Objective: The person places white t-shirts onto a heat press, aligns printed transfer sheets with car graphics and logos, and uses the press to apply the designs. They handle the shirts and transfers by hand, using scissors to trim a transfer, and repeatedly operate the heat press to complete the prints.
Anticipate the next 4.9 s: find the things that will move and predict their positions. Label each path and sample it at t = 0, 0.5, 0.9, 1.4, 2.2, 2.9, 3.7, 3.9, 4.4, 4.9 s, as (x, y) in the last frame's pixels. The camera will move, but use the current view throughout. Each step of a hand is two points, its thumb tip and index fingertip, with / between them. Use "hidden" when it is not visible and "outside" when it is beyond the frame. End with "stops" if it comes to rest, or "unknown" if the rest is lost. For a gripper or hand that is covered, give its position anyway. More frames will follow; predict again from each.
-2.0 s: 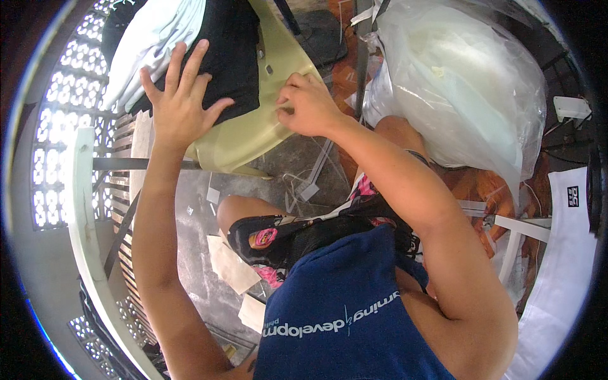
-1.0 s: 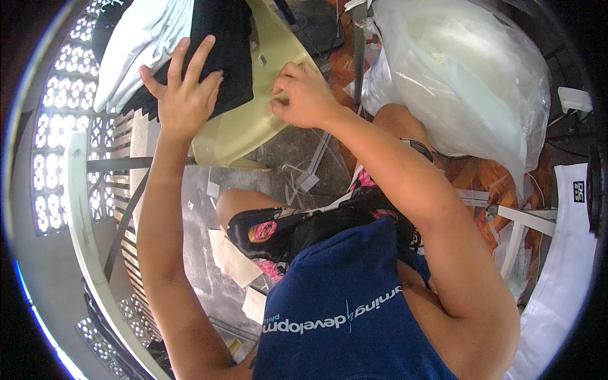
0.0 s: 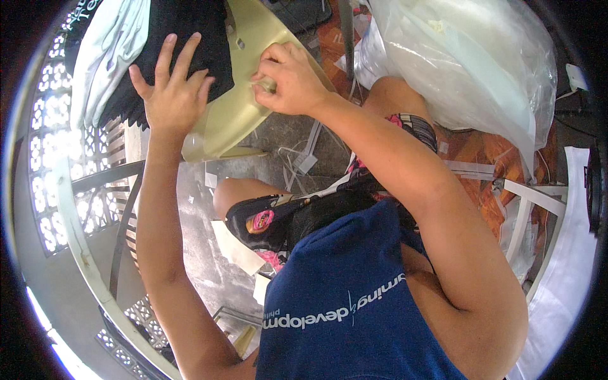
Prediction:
left hand: (206, 77)/(203, 79) (205, 82)/(204, 81) (211, 90)/(207, 89) (213, 92)/(213, 88) (269, 223)/(272, 215) unknown
right hand: (260, 90)/(259, 79) (259, 90)/(260, 80) (260, 89)/(260, 78) (257, 89)/(258, 78) (377, 292)/(385, 277) unknown

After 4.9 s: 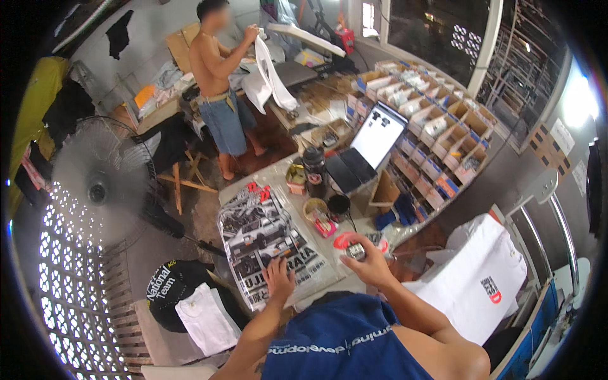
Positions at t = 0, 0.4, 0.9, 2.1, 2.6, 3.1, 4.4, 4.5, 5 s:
metal tally counter: (355, 252) (364, 262) (407, 226) (394, 233) (413, 220) (419, 228) (432, 238) stops
right hand: (342, 260)/(348, 239) (353, 268)/(360, 252) (397, 227)/(404, 215) (376, 234)/(384, 220) (394, 217)/(404, 204) (395, 216)/(414, 204) (403, 223)/(427, 211) stops

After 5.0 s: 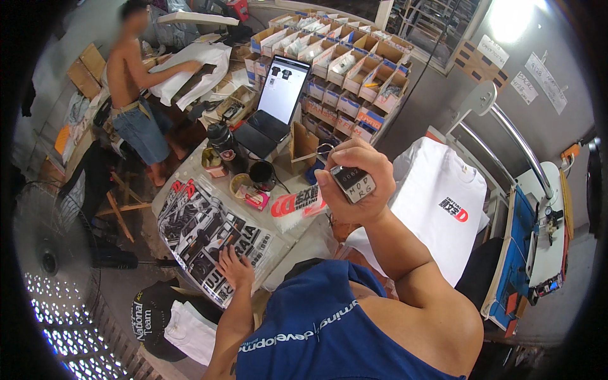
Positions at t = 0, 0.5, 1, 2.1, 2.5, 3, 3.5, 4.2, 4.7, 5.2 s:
metal tally counter: (353, 182) (360, 187) (361, 189) (365, 189) (303, 201) (287, 183) (286, 181) hidden hidden hidden
white t-shirt with Initial D logo: (433, 207) (433, 207) (433, 207) (433, 207) (433, 207) (433, 207) (431, 219) (430, 216) (413, 244) (421, 232)
right hand: (315, 173)/(335, 152) (318, 177)/(343, 155) (319, 178)/(347, 156) (320, 180)/(351, 153) (301, 208)/(300, 187) (291, 193)/(291, 174) (433, 267)/(436, 265) (453, 280)/(448, 285) (436, 313)/(436, 315) (457, 237)/(447, 241)

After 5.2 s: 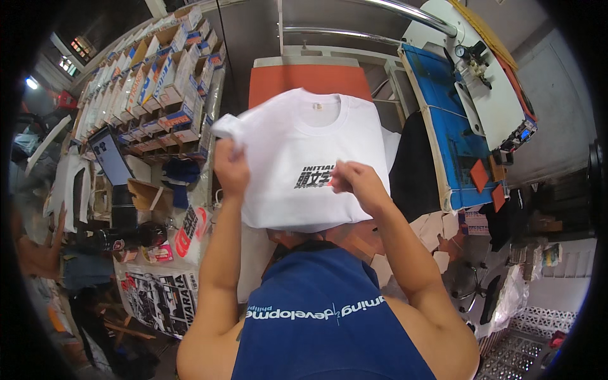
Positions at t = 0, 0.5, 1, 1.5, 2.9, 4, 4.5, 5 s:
white t-shirt with Initial D logo: (312, 171) (367, 248) (403, 265) (317, 240) (309, 131) (310, 146) (305, 155) (311, 159)
left hand: (243, 151)/(241, 146) (353, 198)/(373, 162) (311, 247)/(299, 231) (196, 247)/(195, 237) (223, 44)/(221, 41) (207, 213)/(212, 209) (209, 222)/(213, 221) (200, 225)/(205, 214)
right hand: (337, 164)/(332, 174) (394, 317)/(402, 300) (509, 279)/(510, 268) (434, 243)/(431, 236) (384, 47)/(386, 45) (407, 200)/(396, 197) (408, 202)/(397, 203) (414, 203)/(405, 199)

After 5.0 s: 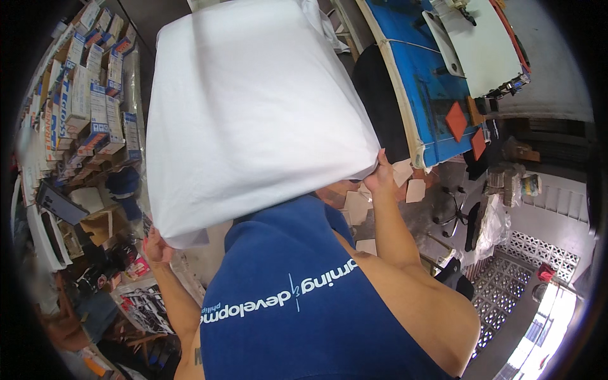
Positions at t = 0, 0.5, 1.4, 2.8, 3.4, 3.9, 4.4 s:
white t-shirt with Initial D logo: (252, 119) (247, 94) (246, 95) (246, 94) (247, 99) (246, 100) (250, 107)
left hand: (159, 230)/(160, 215) (189, 91)/(191, 82) (163, 41)/(159, 45) (139, 83)/(132, 75) (140, 85)/(132, 78) (174, 75)/(172, 74) (182, 204)/(190, 200)
right hand: (380, 148)/(369, 144) (295, 61)/(296, 52) (301, 7)/(302, 10) (333, 26)/(348, 28) (333, 28)/(350, 31) (309, 32)/(320, 23) (351, 153)/(342, 155)

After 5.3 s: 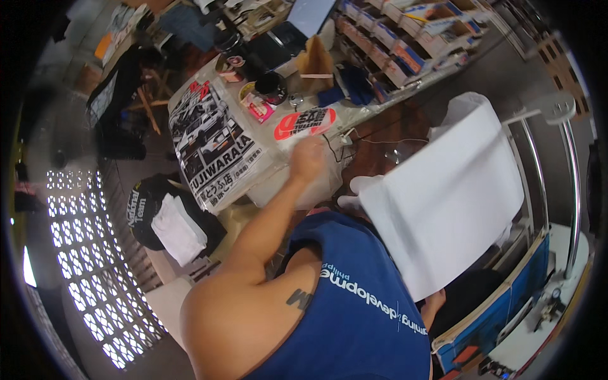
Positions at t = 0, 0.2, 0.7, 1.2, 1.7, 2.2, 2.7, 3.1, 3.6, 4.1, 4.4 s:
white t-shirt with Initial D logo: (447, 199) (447, 199) (447, 199) (447, 199) (447, 199) (447, 199) (447, 199) (447, 199) (445, 192) (440, 190) (437, 190)
Fujiwara car graphic transfer sheet: (211, 141) (211, 141) (209, 132) (340, 110) (455, 187) (442, 180) (454, 193) (449, 195) (444, 195) stops
left hand: (317, 150)/(317, 144) (241, 152)/(227, 148) (202, 145)/(200, 144) (404, 163)/(409, 151) (439, 251)/(454, 241) (405, 200)/(424, 183) (429, 198)/(447, 186) (488, 161)/(496, 161) (489, 130)/(488, 130) (476, 107)/(476, 104) (468, 105)/(464, 97)
right hand: (437, 281)/(435, 280) (472, 275)/(473, 277) unknown

